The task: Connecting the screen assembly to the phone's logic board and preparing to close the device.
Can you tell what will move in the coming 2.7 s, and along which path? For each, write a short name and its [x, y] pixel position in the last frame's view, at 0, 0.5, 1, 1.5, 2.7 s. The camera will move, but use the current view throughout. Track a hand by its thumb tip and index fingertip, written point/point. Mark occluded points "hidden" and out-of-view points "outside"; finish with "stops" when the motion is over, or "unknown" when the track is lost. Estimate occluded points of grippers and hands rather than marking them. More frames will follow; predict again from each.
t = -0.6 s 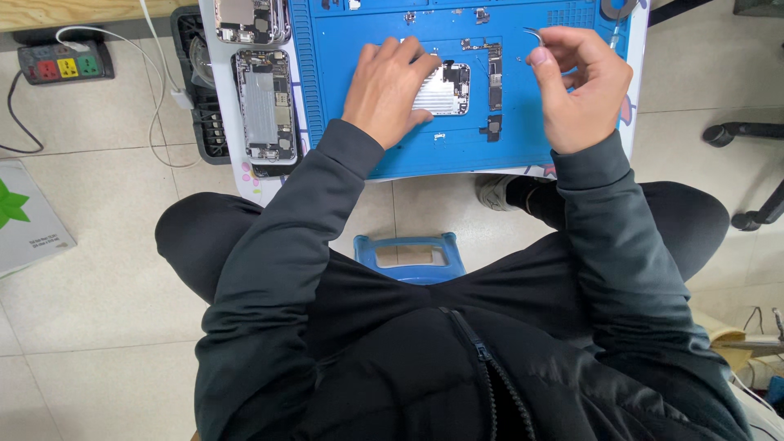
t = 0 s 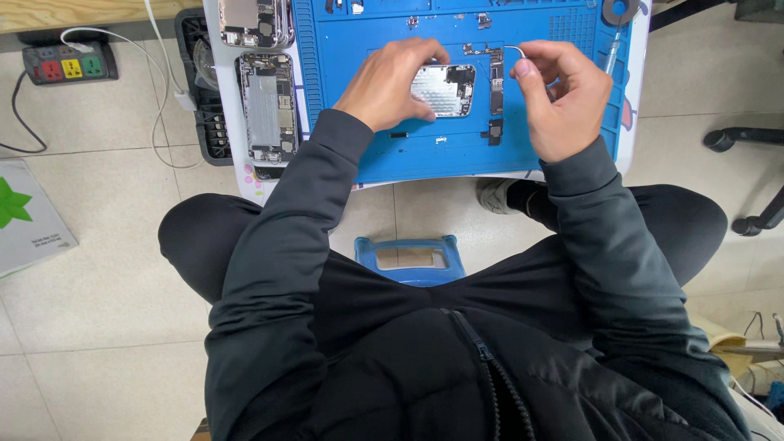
silver phone rear housing: [428, 91] [436, 84] [438, 121] [432, 107] [433, 111]
curved metal tweezers: [528, 61] [529, 67] [510, 63] [483, 82] [484, 91]
left hand: [433, 115]/[443, 60] [463, 103]/[448, 47] [435, 100]/[441, 75] [425, 85]/[431, 69] [431, 84]/[427, 100]
right hand: [523, 60]/[522, 46] [494, 70]/[507, 40] [497, 61]/[485, 49] [468, 80]/[465, 67] [461, 84]/[466, 73]

